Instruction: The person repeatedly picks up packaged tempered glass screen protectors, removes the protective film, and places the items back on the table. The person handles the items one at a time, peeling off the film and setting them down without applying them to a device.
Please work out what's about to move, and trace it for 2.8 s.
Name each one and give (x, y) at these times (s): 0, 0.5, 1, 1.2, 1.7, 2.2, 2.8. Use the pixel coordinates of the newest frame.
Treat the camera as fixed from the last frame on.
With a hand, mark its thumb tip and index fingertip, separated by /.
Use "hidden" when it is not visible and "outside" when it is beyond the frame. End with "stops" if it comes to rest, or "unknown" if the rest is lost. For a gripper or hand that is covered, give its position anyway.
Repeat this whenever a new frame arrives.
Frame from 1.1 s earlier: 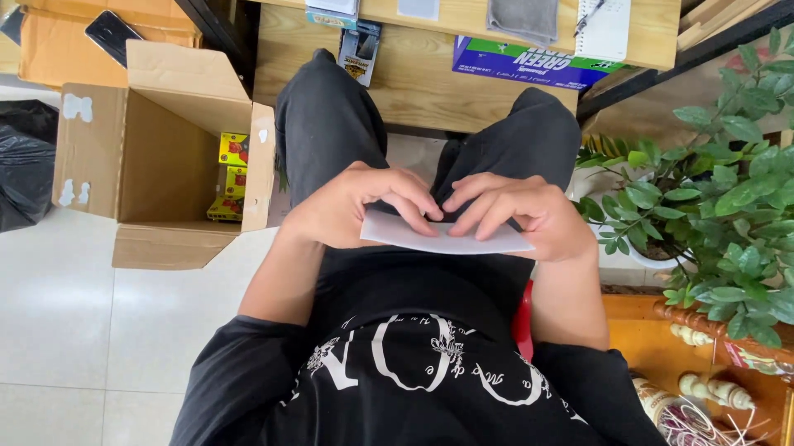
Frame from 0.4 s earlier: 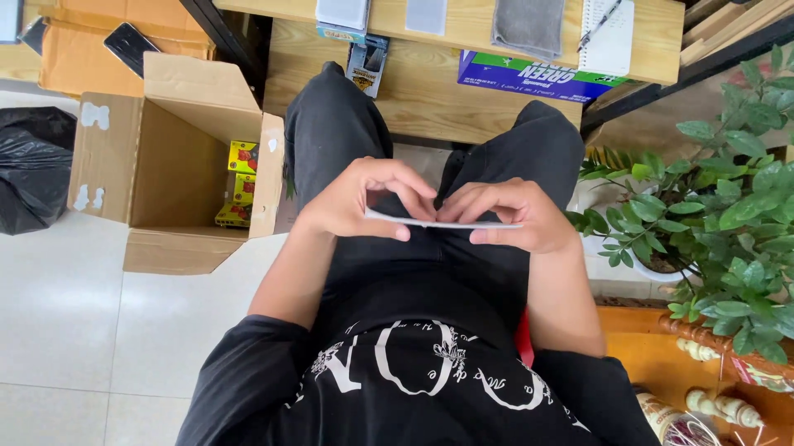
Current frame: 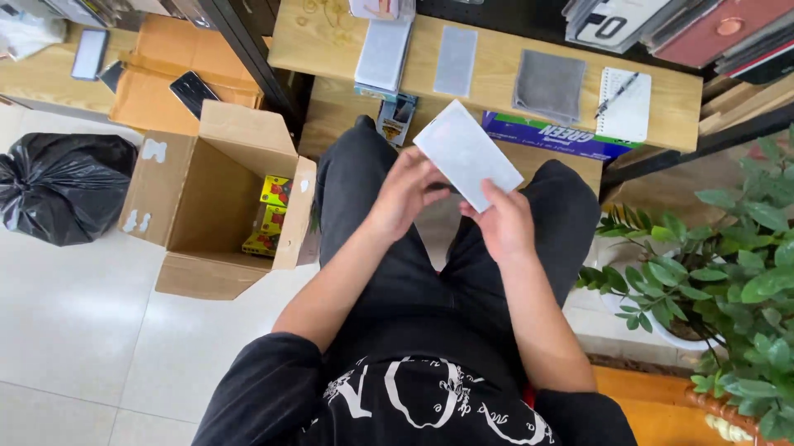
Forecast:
white packaged screen protector: (468, 155) (368, 55) (391, 39) (394, 37) (387, 49) stops
screen protector in pale translucent sleeve: (455, 61) (455, 61) (455, 61) (455, 61) (451, 72) (475, 160) (475, 210)
left hand: (429, 163)/(435, 152) (353, 51)/(344, 39) (399, 68)/(374, 36) (401, 65)/(377, 37) (450, 94)/(456, 84) (469, 189)/(461, 196) (452, 229)/(462, 189)
right hand: (484, 180)/(478, 187) (437, 190)/(429, 186) (419, 201)/(413, 196) (416, 207)/(411, 203) (422, 209)/(418, 202) (478, 168)/(476, 163) (473, 228)/(470, 221)

